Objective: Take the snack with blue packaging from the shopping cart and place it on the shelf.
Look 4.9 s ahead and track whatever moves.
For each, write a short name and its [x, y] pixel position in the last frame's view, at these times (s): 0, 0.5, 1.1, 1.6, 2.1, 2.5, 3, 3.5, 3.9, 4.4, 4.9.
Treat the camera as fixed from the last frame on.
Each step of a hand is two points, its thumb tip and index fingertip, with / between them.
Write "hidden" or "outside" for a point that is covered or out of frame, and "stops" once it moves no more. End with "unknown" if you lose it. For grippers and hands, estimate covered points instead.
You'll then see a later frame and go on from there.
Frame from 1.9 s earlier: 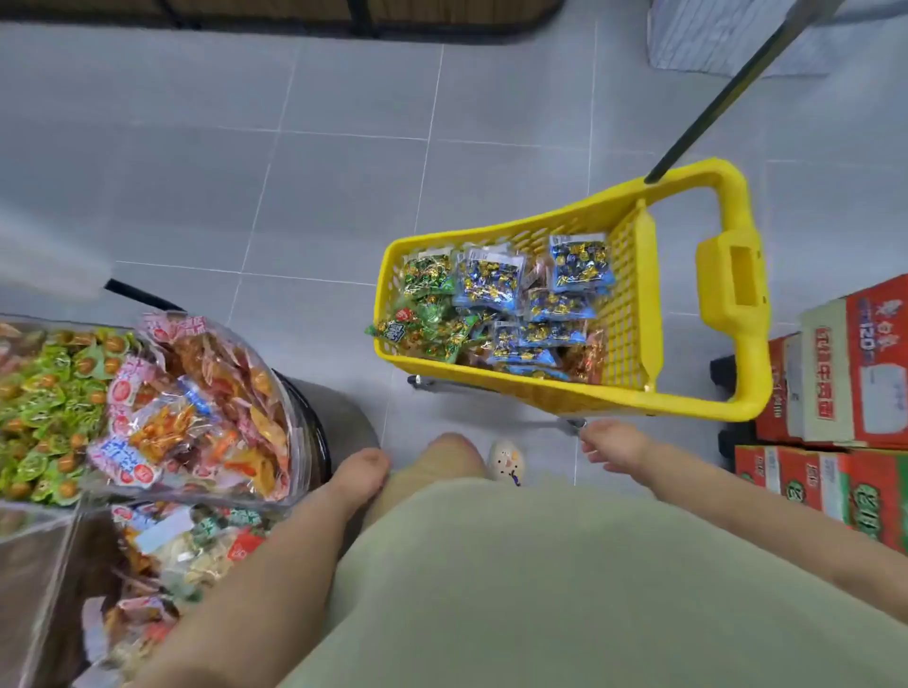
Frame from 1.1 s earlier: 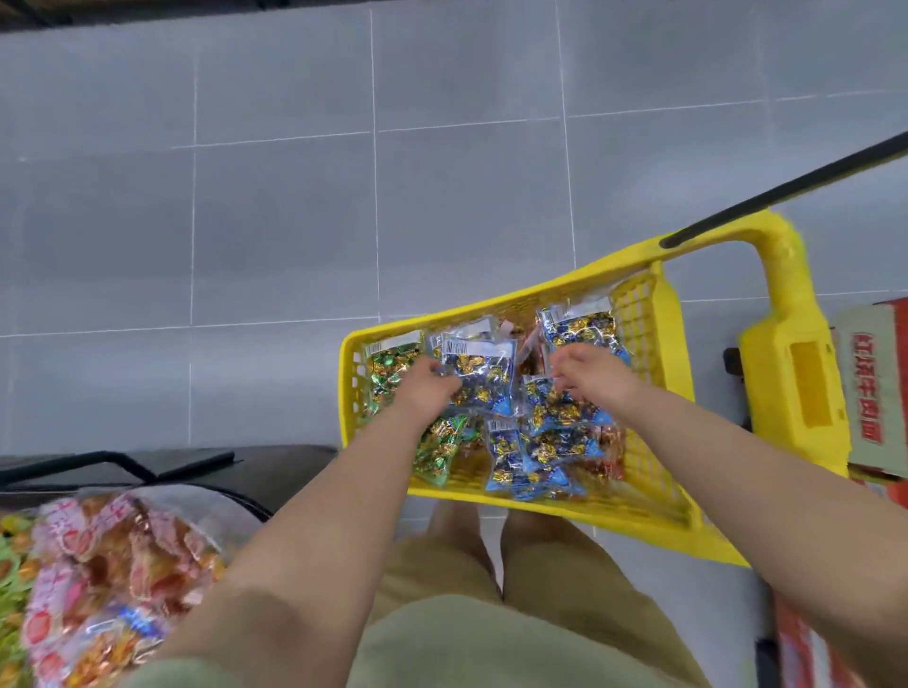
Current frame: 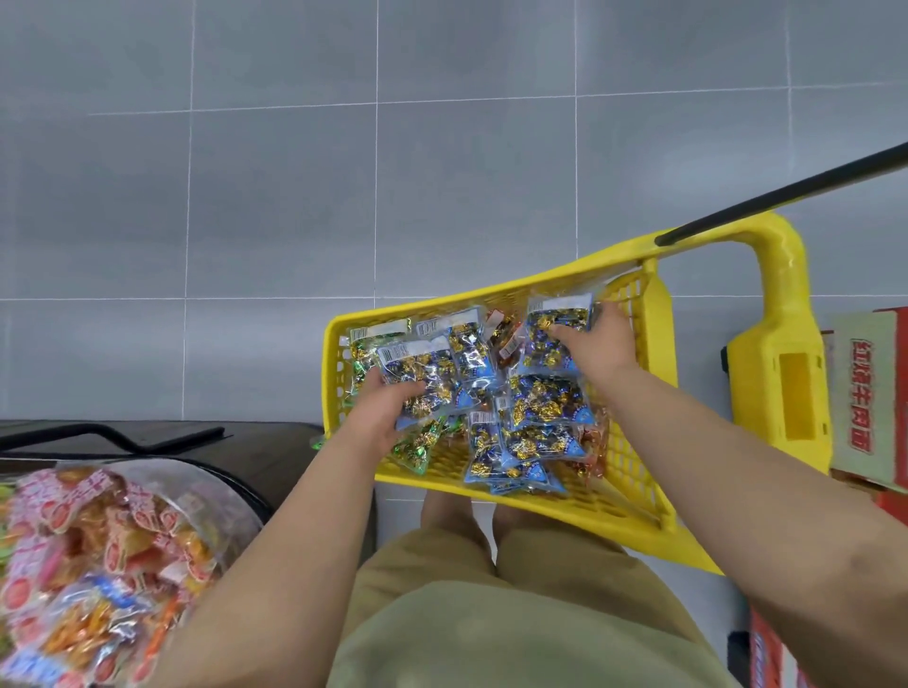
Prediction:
blue snack packet: [423, 379] [410, 407] [337, 464] outside outside outside outside outside outside outside outside
blue snack packet: [555, 333] [442, 398] [369, 438] [222, 625] outside outside outside outside outside outside outside
blue snack packet: [471, 346] [471, 346] [438, 367] outside outside outside outside outside outside outside outside
left hand: [427, 387]/[387, 365] [422, 376]/[409, 371] [338, 434]/[330, 433] [137, 650]/[162, 634] outside outside outside outside outside outside outside
right hand: [552, 321]/[593, 305] [442, 381]/[460, 376] [452, 351]/[471, 338] [248, 534]/[216, 529] outside outside outside outside outside outside outside

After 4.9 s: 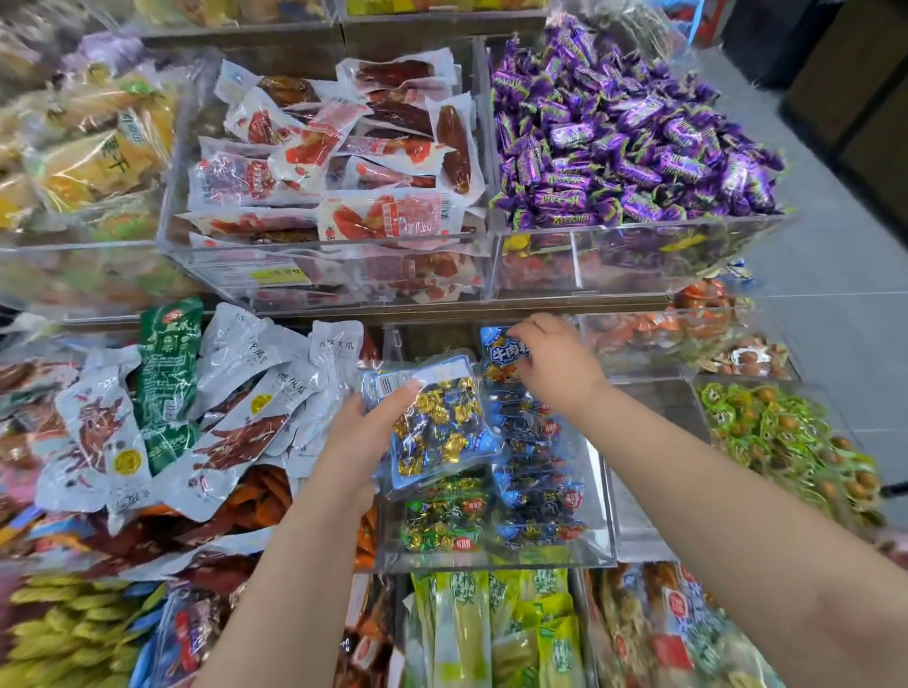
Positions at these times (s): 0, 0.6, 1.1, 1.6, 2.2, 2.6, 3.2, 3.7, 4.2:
blue snack packet: [402, 428] [435, 438] [441, 459] [436, 464] [435, 447] [508, 434] [518, 365] [523, 364] [528, 379]
blue snack packet: [437, 423] [484, 428] [528, 374] [513, 374] [517, 366] [528, 343] [528, 343] [528, 343] hidden
blue snack packet: [511, 355] [532, 346] [532, 346] [532, 346] [532, 346] [532, 346] hidden hidden hidden
left hand: [418, 372]/[376, 382] [472, 390]/[440, 409] [428, 428]/[408, 419] [428, 437]/[424, 428] [420, 434]/[428, 435] [484, 410]/[479, 422] [545, 400]/[482, 350] [548, 391]/[476, 347] [493, 411]/[484, 400]
right hand: [526, 353]/[512, 327] [514, 462]/[505, 432] [545, 363]/[530, 339] [535, 348]/[502, 312] [521, 402]/[485, 347] [536, 418]/[521, 404] [551, 373]/[560, 315] [567, 384]/[581, 329] [611, 454]/[608, 440]

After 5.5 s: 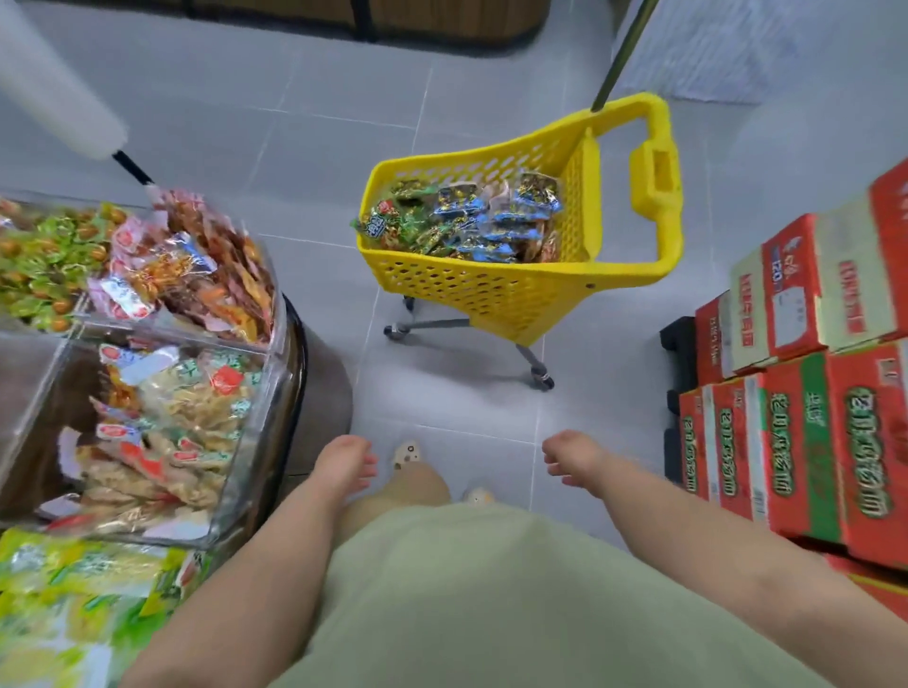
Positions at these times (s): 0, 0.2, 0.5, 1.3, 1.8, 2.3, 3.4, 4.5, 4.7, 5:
blue snack packet: [514, 216] [514, 216] [514, 216] [512, 213] [499, 160] [447, 204] [465, 145] [379, 194] [342, 179] [183, 208]
blue snack packet: [536, 193] [536, 193] [536, 193] [536, 193] [536, 193] [535, 189] [500, 156] [389, 187] [348, 170] [186, 193]
blue snack packet: [508, 233] [508, 233] [508, 233] [508, 233] [508, 233] [508, 233] [508, 233] [489, 163] [425, 134] [277, 125]
left hand: [368, 445]/[373, 448] [373, 399]/[379, 404] [366, 286]/[367, 289] [418, 212]/[421, 221] [474, 137]/[466, 147] [449, 187]/[433, 195] [484, 127]/[479, 136] [398, 190]/[384, 190] [361, 181]/[350, 172] [202, 191]/[168, 203]
right hand: [551, 455]/[546, 455] [545, 429]/[543, 432] [523, 318]/[521, 314] [539, 219]/[526, 207] [511, 157]/[514, 155] [513, 181]/[540, 185] [484, 118]/[490, 110] [498, 163]/[490, 161] [443, 128]/[439, 133] [291, 144]/[295, 123]

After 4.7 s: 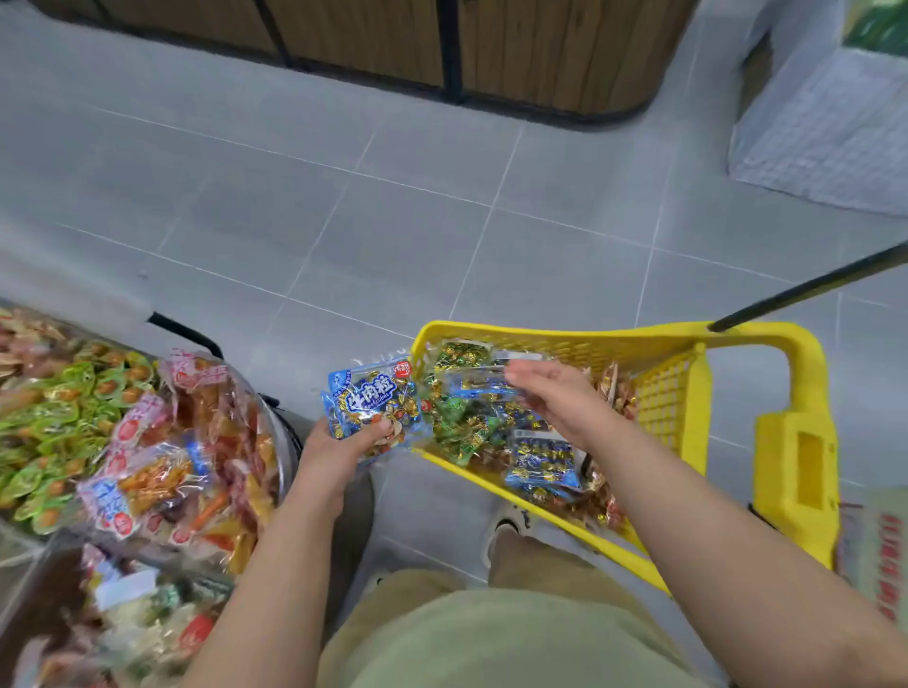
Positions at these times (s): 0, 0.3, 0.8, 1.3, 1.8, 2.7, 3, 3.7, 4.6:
blue snack packet: [369, 413] [111, 523] outside outside outside outside outside outside outside
blue snack packet: [379, 401] [151, 488] outside outside outside outside outside outside outside
blue snack packet: [480, 380] [295, 405] outside outside outside outside stops
left hand: [390, 428]/[379, 412] [166, 516]/[140, 484] outside outside outside outside outside outside outside
right hand: [504, 376]/[500, 371] [297, 431]/[304, 410] outside outside outside outside outside outside outside

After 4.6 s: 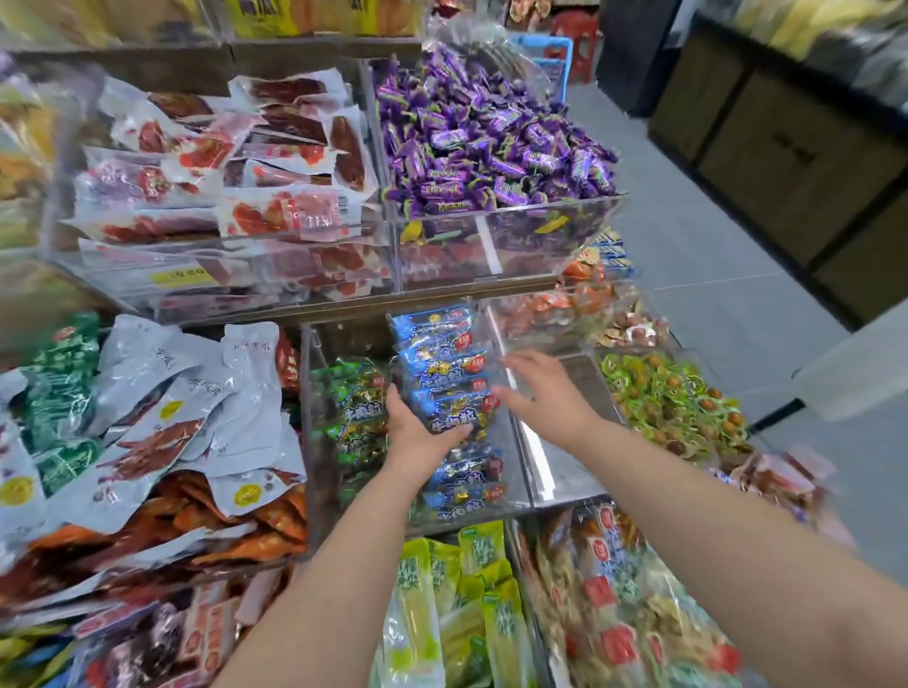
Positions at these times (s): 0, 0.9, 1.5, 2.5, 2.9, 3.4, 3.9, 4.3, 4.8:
left hand: [470, 423]/[395, 380] [466, 421]/[398, 356] [521, 533]/[528, 539] outside outside outside outside outside outside
right hand: [491, 390]/[495, 355] [482, 415]/[473, 350] [630, 549]/[621, 535] outside outside outside outside outside outside

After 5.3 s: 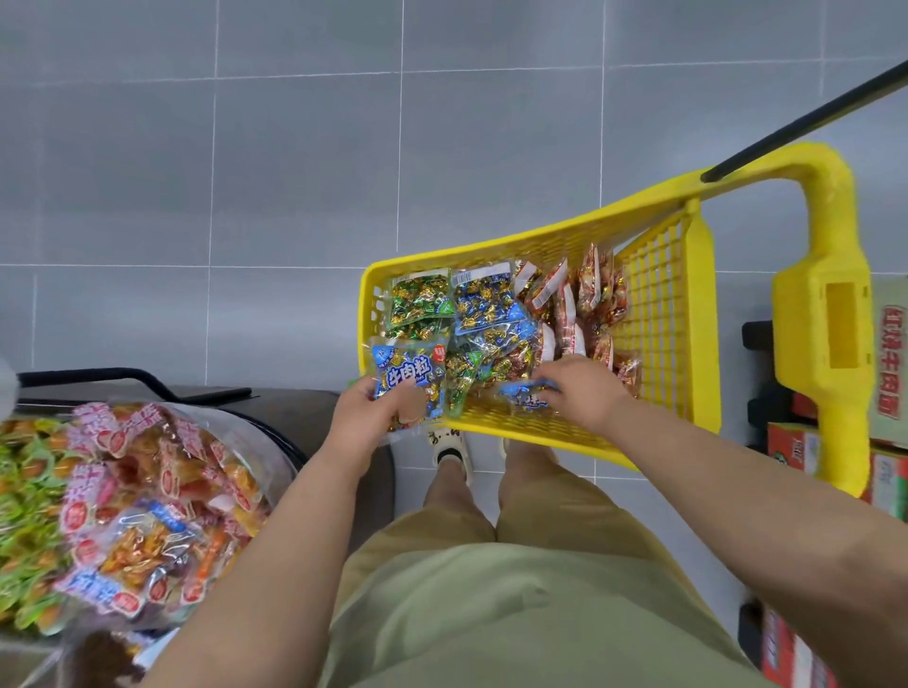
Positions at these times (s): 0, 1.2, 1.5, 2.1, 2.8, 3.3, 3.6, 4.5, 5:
blue snack packet: [407, 379] [361, 389] [341, 384] [330, 387] [203, 608] outside outside outside outside
blue snack packet: [528, 394] [375, 379] [353, 373] [335, 384] [180, 645] outside outside outside outside
blue snack packet: [485, 298] [485, 297] [488, 298] [481, 305] [243, 548] outside outside outside outside
left hand: [413, 381]/[412, 382] [375, 377]/[357, 367] [355, 364]/[342, 356] [335, 364]/[322, 355] [132, 661]/[152, 563] outside outside outside outside
right hand: [540, 390]/[534, 377] [478, 295]/[519, 278] [481, 293]/[524, 274] [481, 322]/[488, 300] [312, 494]/[241, 559] outside outside outside outside

